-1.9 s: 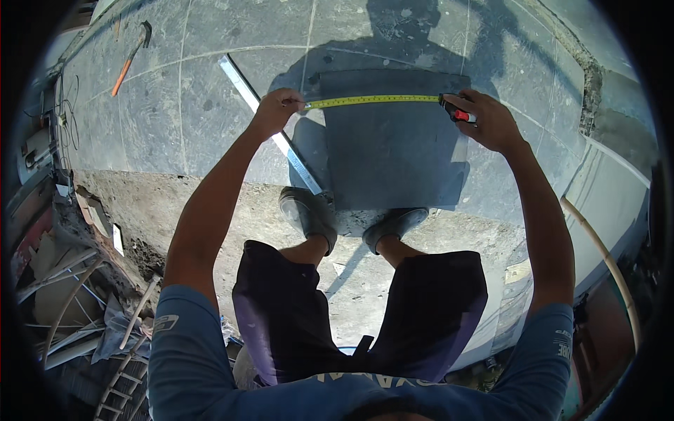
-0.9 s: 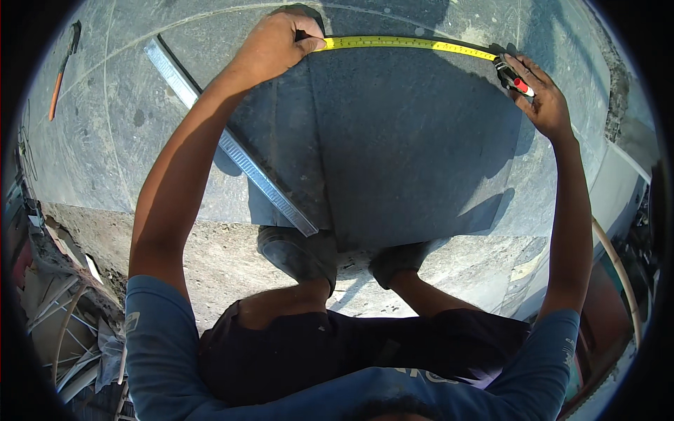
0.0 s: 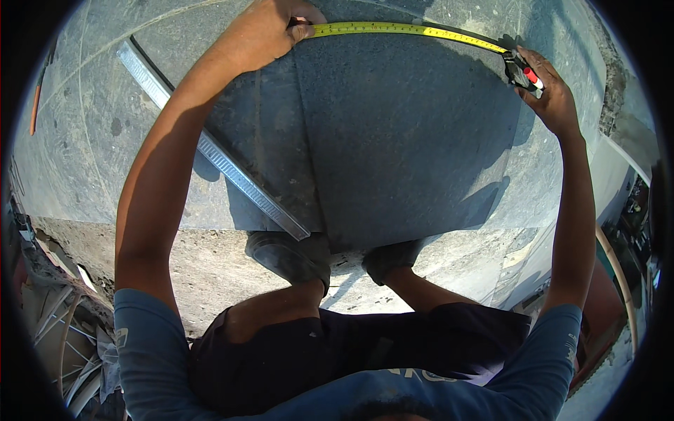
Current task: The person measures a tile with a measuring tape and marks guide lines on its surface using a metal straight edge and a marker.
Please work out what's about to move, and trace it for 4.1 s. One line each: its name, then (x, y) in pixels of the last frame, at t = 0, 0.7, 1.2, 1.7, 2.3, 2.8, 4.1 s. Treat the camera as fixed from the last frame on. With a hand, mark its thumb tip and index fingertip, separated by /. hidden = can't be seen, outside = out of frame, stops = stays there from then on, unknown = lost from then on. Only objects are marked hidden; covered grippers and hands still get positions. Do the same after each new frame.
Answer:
tape measure with yellow blade: (518, 69) (529, 76) (520, 69) (514, 67) (513, 67) (515, 67) (500, 190)
white marker with red cap: (530, 73) (476, 48) (437, 74) (434, 71) (431, 68) (431, 68) (511, 190)
left hand: (312, 29)/(314, 21) (318, 27)/(314, 27) (320, 23)/(317, 23) (320, 26)/(312, 27) (318, 27)/(311, 27) (318, 27)/(314, 27) (310, 230)/(311, 227)
right hand: (521, 88)/(519, 48) (526, 42)/(455, 15) (381, 41)/(390, 36) unknown

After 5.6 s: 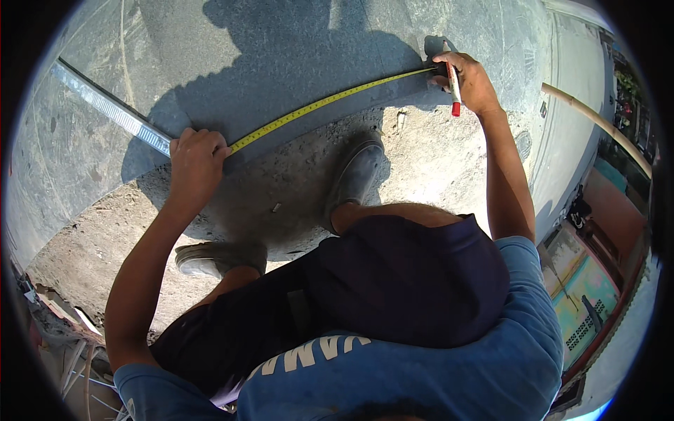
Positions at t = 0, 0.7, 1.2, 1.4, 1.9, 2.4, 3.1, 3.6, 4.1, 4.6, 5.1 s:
tape measure with yellow blade: (441, 71) (441, 79) (422, 84) (427, 84) (430, 87) (426, 87) (424, 86) (422, 86) (430, 86) (426, 75) (490, 58)
white marker with red cap: (454, 83) (410, 118) (335, 121) (339, 122) (328, 163) (318, 158) (317, 158) (317, 157) (376, 119) (468, 101) (501, 78)
metal straight edge: (118, 112) (118, 112) (118, 112) (118, 112) (118, 112) (118, 112) (118, 112) (118, 112) (118, 112) (118, 112) (131, 106)
left hand: (223, 151)/(220, 149) (227, 148)/(222, 147) (225, 146)/(222, 147) (226, 145)/(225, 146) (228, 149)/(225, 149) (229, 149)/(226, 149) (229, 149)/(225, 149) (229, 147)/(225, 153) (233, 147)/(229, 148) (245, 120)/(242, 122) (143, 57)/(114, 75)
right hand: (436, 78)/(437, 59) (371, 113)/(362, 83) (310, 111)/(296, 102) (317, 111)/(308, 104) (295, 160)/(280, 141) (278, 155)/(275, 141) (279, 155)/(276, 140) (277, 155)/(275, 141) (341, 93)/(339, 76) (442, 92)/(457, 70) (483, 59)/(500, 62)

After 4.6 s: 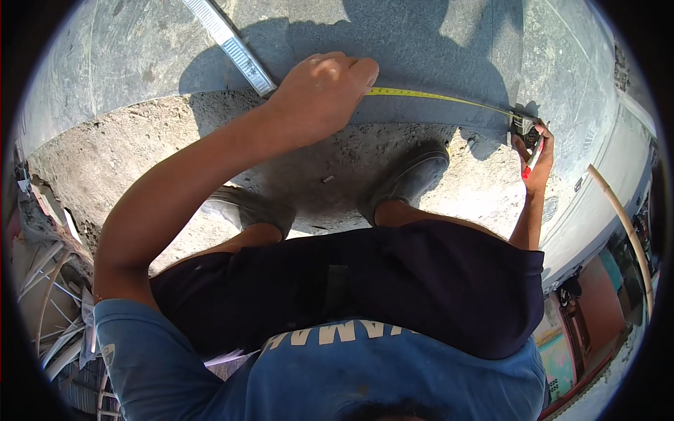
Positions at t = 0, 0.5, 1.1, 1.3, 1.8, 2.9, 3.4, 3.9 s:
tape measure with yellow blade: (523, 125) (561, 128) stops
white marker with red cap: (534, 157) (563, 148) (588, 155) (556, 133) (403, 167) (360, 180) (473, 56) (411, 104)
metal straight edge: (223, 35) (206, 12) outside outside (332, 38) (333, 24) (310, 19) outside
left hand: (363, 84)/(358, 85) outside outside outside (314, 4)/(340, 5) outside outside unknown
right hand: (516, 139)/(536, 127) (556, 126)/(567, 134) (579, 116)/(603, 135) (520, 120)/(551, 91) (374, 177)/(385, 150) (353, 178)/(346, 175) (429, 63)/(459, 35) (387, 103)/(401, 77)

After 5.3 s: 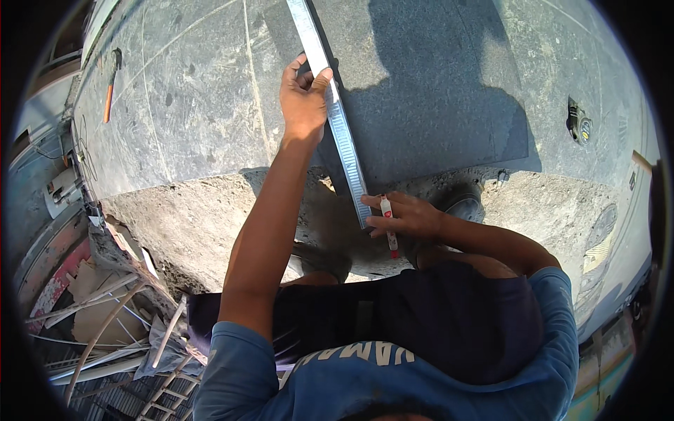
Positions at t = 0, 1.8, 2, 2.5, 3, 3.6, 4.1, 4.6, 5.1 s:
right hand: (377, 232)/(369, 221) (390, 222)/(378, 215) stops

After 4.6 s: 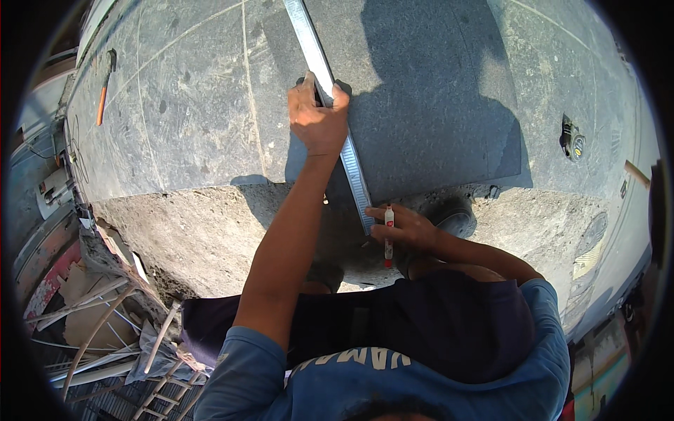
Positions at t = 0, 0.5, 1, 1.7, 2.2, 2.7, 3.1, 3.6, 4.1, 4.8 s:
white marker with red cap: (389, 235) (388, 235) (388, 235) (388, 235) (408, 31) outside outside (341, 5) (353, 43) (382, 148)
left hand: (336, 88)/(308, 76) (334, 90)/(308, 76) (334, 88)/(316, 71) (340, 138)/(320, 70) (341, 137)/(319, 69) (342, 141)/(319, 72) (343, 141)/(320, 73) (342, 141)/(321, 73) (340, 138)/(320, 71) (339, 130)/(320, 68)
right hand: (383, 238)/(376, 231) (383, 238)/(376, 232) (382, 237)/(376, 231) (381, 239)/(377, 231) (367, 27)/(366, 15) outside (314, 0)/outside (314, 14)/(316, 5) (327, 48)/(327, 41) (359, 147)/(358, 127)

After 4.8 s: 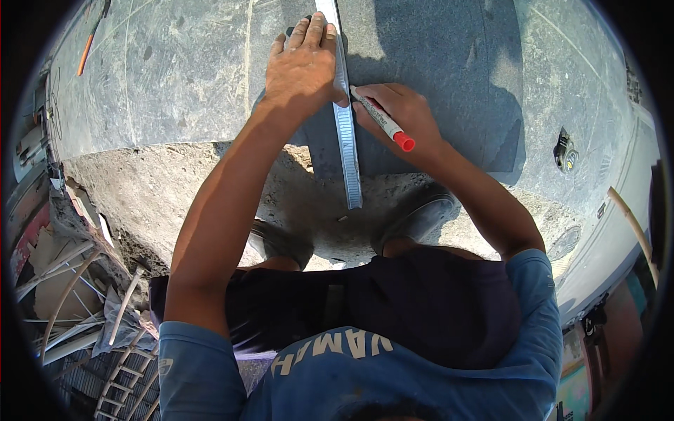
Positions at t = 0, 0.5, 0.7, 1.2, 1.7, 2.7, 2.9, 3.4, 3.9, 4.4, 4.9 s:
white marker with red cap: (382, 119) (385, 200) (392, 214) (392, 156) (377, 91) outside outside outside outside outside (411, 79)
metal straight edge: (340, 82) (338, 85) (340, 84) (341, 86) (341, 86) hidden hidden (331, 67) (334, 67) stops
left hand: (336, 95)/(329, 27) (331, 76)/(323, 26) (344, 100)/(327, 34) stops
right hand: (357, 113)/(361, 93) (371, 191)/(369, 173) (376, 207)/(374, 194) (369, 173)/(376, 165) (362, 117)/(367, 111) outside outside outside outside outside (386, 72)/(387, 53)

